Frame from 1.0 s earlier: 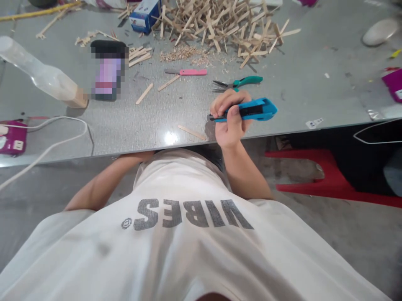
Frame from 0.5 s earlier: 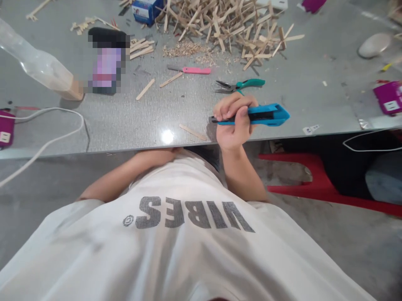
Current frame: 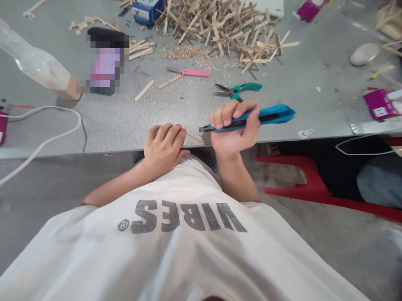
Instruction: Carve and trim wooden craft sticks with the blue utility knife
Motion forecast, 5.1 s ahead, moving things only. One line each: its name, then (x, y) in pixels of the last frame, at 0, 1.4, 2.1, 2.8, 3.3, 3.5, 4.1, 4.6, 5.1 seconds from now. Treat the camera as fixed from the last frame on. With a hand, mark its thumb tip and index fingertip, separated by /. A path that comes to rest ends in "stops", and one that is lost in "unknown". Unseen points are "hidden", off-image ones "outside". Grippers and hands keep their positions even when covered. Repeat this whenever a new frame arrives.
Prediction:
blue utility knife: (250, 120) (240, 131) (239, 134) (238, 135) (238, 135) (236, 140) (237, 134) (237, 140) (239, 132)
right hand: (261, 104)/(234, 122) (236, 116)/(226, 131) (241, 116)/(226, 132) (246, 117)/(228, 132) (244, 119)/(224, 134) (238, 126)/(220, 137) (228, 121)/(211, 133) (229, 120)/(214, 137) (228, 112)/(215, 133)

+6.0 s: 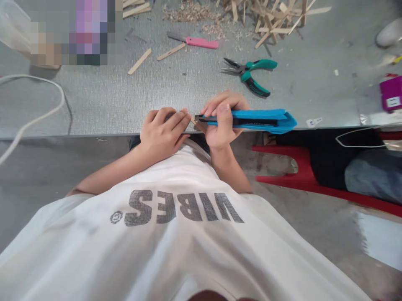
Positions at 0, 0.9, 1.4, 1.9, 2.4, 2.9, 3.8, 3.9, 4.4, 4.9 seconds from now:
blue utility knife: (247, 120) (246, 131) (246, 134) (244, 138) (247, 127) (245, 127) (246, 125) (246, 125) (244, 128) (242, 132)
right hand: (227, 100)/(212, 118) (234, 107)/(216, 125) (236, 110)/(219, 126) (250, 122)/(222, 129) (257, 118)/(220, 119) (249, 114)/(219, 118) (253, 111)/(220, 119) (255, 111)/(219, 118) (243, 120)/(215, 122) (240, 119)/(213, 123)

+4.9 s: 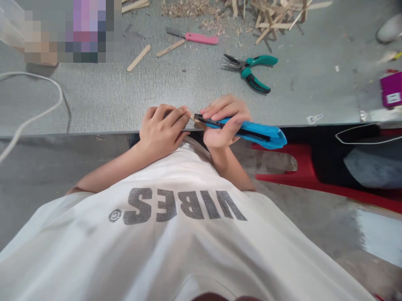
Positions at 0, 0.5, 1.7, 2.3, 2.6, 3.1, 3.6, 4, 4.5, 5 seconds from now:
blue utility knife: (242, 129) (242, 134) (246, 129) (250, 115) (248, 118) (245, 123) (244, 130) (241, 134) (240, 137) (240, 139)
right hand: (240, 115)/(213, 121) (245, 119)/(213, 125) (263, 127)/(218, 120) (269, 115)/(222, 111) (254, 108)/(218, 113) (242, 111)/(211, 118) (244, 115)/(213, 123) (231, 120)/(210, 123) (229, 127)/(209, 129) (245, 127)/(216, 131)

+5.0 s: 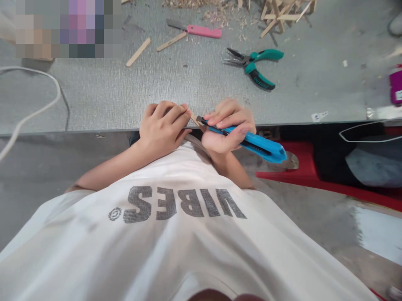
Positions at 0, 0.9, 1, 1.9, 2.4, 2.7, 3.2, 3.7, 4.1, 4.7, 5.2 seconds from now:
blue utility knife: (242, 137) (248, 135) (249, 135) (248, 122) (248, 122) (249, 123) (248, 128) (246, 128) (246, 128) (245, 128) (244, 132)
wooden craft stick: (193, 118) (195, 118) (193, 111) (196, 109) (192, 110) (194, 116) stops
left hand: (191, 130)/(191, 115) (191, 132)/(189, 112) (191, 134)/(188, 111) (195, 143)/(198, 126) (197, 149)/(203, 139) (190, 131)/(192, 109) (189, 131)/(191, 114) stops
right hand: (248, 125)/(218, 128) (278, 140)/(232, 123) (275, 138)/(231, 123) (267, 119)/(222, 113) (260, 113)/(220, 112) (262, 131)/(221, 115) (262, 128)/(217, 121) (258, 127)/(216, 120) (263, 133)/(215, 121) (248, 116)/(212, 120) (250, 125)/(216, 123)

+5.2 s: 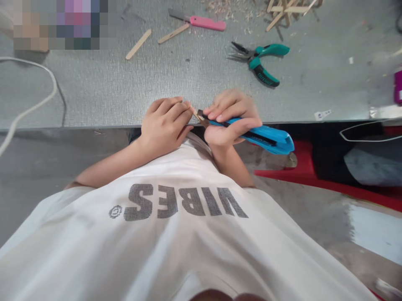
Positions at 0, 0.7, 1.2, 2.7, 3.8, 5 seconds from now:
blue utility knife: (247, 130) (247, 133) (251, 131) (255, 124) (250, 123) (250, 134)
right hand: (254, 122)/(218, 120) (259, 136)/(223, 123) (265, 146)/(229, 121) (273, 136)/(231, 114) (271, 130)/(225, 112) (266, 138)/(224, 122)

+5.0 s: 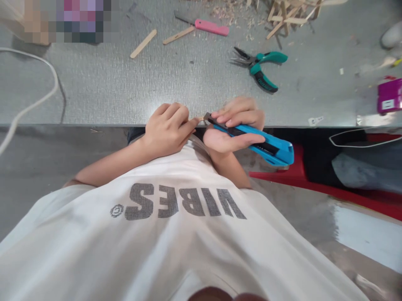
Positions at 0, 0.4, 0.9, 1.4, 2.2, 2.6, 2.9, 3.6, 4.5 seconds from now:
blue utility knife: (250, 137) (250, 138) (245, 136) (244, 130) (243, 121) (240, 122) (238, 123) hidden outside
wooden craft stick: (199, 120) (199, 120) (200, 120) (200, 120) (193, 109) (194, 108) (193, 108) hidden (177, 34)
left hand: (193, 129)/(195, 121) (192, 126)/(194, 121) (192, 127)/(196, 122) (192, 128)/(196, 123) (194, 132)/(188, 116) (195, 132)/(187, 118) (194, 129)/(187, 119) (186, 116)/(183, 118) (169, 34)/(164, 25)
right hand: (267, 141)/(225, 124) (271, 140)/(227, 127) (243, 110)/(219, 121) unknown

